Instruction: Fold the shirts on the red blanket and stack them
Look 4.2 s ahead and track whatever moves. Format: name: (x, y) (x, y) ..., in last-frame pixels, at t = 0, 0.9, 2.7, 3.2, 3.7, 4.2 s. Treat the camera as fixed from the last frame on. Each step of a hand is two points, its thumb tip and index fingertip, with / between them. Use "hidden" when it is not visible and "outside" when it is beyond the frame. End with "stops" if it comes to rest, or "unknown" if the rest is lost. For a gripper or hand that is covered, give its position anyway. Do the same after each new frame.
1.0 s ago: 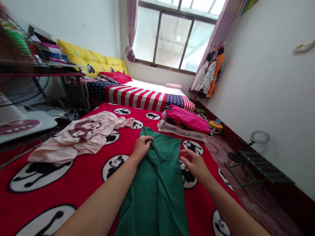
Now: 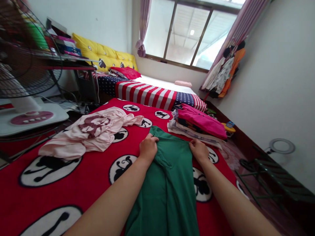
green T-shirt with gold round print: (166, 180) (159, 197) (173, 167) (170, 163) (166, 206) (159, 197)
left hand: (155, 141)/(159, 140) (156, 141)/(157, 139) (160, 157)/(158, 159) (154, 174)/(154, 156) (133, 224)/(138, 190) (149, 157)/(148, 155)
right hand: (192, 142)/(192, 143) (170, 230)/(158, 229) unknown

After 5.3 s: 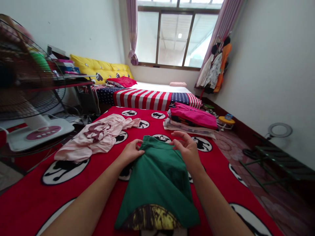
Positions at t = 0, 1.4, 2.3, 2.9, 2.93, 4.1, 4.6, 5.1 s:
green T-shirt with gold round print: (159, 180) (163, 183) (164, 188) (165, 187) (165, 187) (165, 190) (162, 186) (162, 186)
left hand: (146, 151)/(144, 142) (136, 227)/outside (174, 161)/(178, 152) (175, 159)/(175, 158) (174, 159)/(175, 158) (183, 164)/(185, 162) (155, 143)/(150, 141) (151, 152)/(149, 152)
right hand: (173, 139)/(174, 133) (202, 229)/(188, 225) (186, 164)/(188, 164) (189, 158)/(183, 158) (188, 159)/(183, 156) (181, 164)/(176, 162) (187, 163)/(188, 156) (182, 167)/(181, 153)

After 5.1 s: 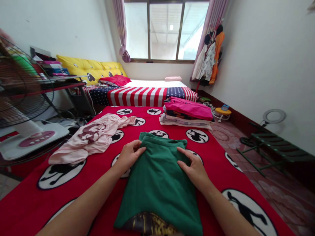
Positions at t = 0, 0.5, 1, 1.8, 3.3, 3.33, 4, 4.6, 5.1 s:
green T-shirt with gold round print: (160, 180) (160, 170) (159, 171) (160, 172) (157, 167) (156, 166) (154, 119) (164, 155) (165, 155)
left hand: (147, 148)/(146, 148) (147, 143)/(143, 140) (132, 195)/(138, 191) (166, 229)/(174, 214) (142, 147)/(142, 140) (140, 145)/(141, 139) (116, 135)/(125, 134) (137, 146)/(137, 151) (135, 179)/(138, 177)
right hand: (179, 160)/(177, 147) (183, 156)/(184, 145) (198, 206)/(186, 205) (186, 175)/(191, 181) (156, 206)/(147, 192) (157, 201)/(148, 190) (168, 89)/(160, 89) (193, 162)/(193, 158) (190, 172)/(190, 174)

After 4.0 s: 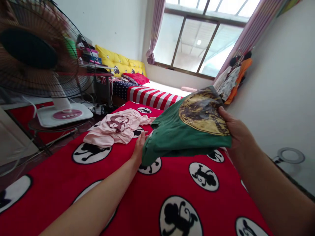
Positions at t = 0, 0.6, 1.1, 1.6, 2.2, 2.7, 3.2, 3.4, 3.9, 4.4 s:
green T-shirt with gold round print: (187, 128) (186, 164) (185, 164) (186, 165) (187, 165) (187, 116) (210, 118) (208, 122) stops
pale pink T-shirt with maroon print: (117, 127) (117, 127) (117, 127) (117, 127) (117, 127) (117, 127) (117, 127) (117, 127) (117, 127) (123, 123)
left hand: (144, 131)/(149, 132) (163, 148)/(159, 152) (155, 177)/(158, 177) (177, 161)/(175, 155) (174, 156)/(174, 148) (155, 139)/(157, 138) (160, 140)/(161, 138) (161, 142)/(161, 139) (161, 145)/(161, 140) (123, 133)/(118, 125)
right hand: (212, 106)/(204, 104) (213, 178)/(211, 174) (208, 187)/(207, 189) (218, 173)/(217, 174) (210, 162)/(212, 158) (199, 96)/(198, 91) (231, 110)/(233, 109) (223, 122)/(227, 120) (170, 162)/(167, 160) (172, 162)/(169, 163)

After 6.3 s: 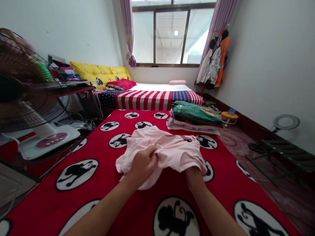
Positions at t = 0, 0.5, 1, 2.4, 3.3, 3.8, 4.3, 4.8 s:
pale pink T-shirt with maroon print: (161, 152) (160, 158) (158, 165) (159, 179) (165, 178) (169, 179) (173, 174) (172, 173)

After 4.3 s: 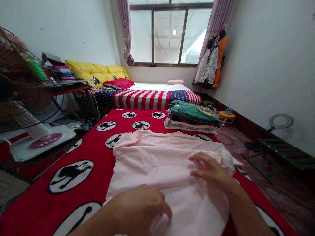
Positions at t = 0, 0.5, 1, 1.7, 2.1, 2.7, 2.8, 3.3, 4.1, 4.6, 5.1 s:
pale pink T-shirt with maroon print: (170, 174) (169, 173) (163, 179) (162, 175) (163, 176) (165, 176) (166, 174) (163, 172) (163, 180) (163, 182) (167, 183)
left hand: outside/(170, 222) outside unknown
right hand: (194, 168)/(192, 160) (195, 187)/(192, 189) (195, 161)/(194, 162) (197, 151)/(200, 143) (199, 150)/(205, 143) (187, 139)/(189, 136) (188, 134)/(190, 133) (183, 135)/(186, 127) (219, 172)/(213, 171) (231, 209)/(227, 208) unknown

